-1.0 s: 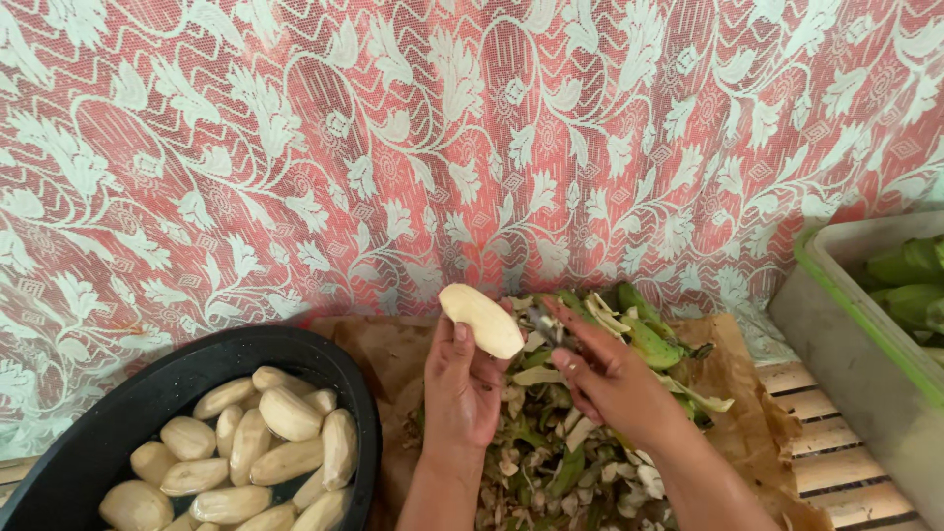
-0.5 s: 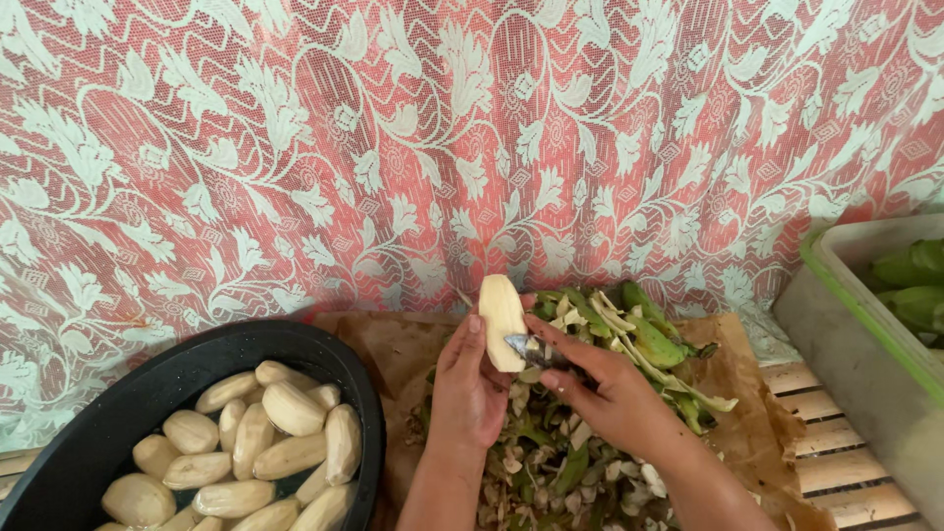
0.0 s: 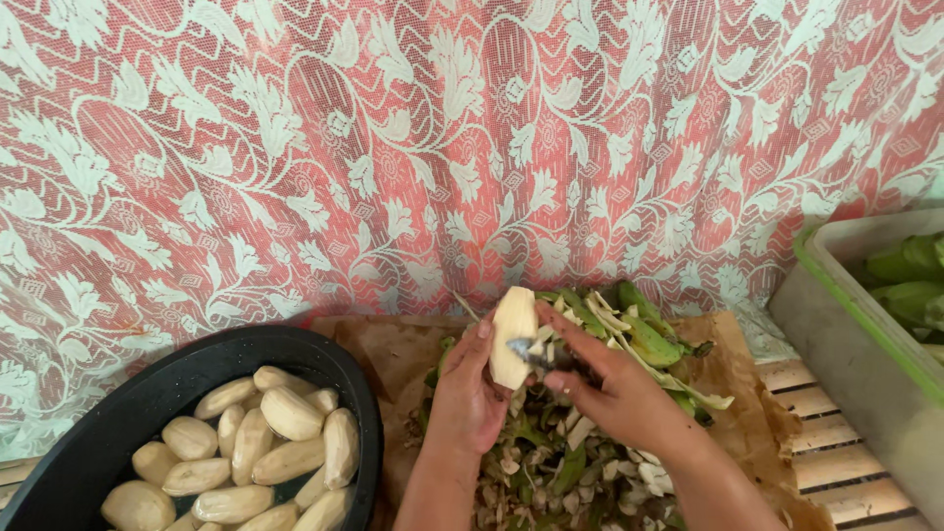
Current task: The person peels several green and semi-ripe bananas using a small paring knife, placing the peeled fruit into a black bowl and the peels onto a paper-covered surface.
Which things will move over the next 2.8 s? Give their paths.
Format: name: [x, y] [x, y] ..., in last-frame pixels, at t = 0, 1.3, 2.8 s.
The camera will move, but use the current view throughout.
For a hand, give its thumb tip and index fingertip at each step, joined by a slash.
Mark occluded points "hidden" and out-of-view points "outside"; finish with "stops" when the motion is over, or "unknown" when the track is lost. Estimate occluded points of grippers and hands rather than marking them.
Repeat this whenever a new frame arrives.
peeled pale banana: [513, 338] [522, 357] [513, 345]
small paring knife: [543, 355] [565, 330] [544, 353]
left hand: [482, 325]/[514, 308] [495, 331]/[529, 321] [486, 324]/[515, 314]
right hand: [549, 389]/[544, 311] [570, 356]/[551, 314] [547, 390]/[552, 297]

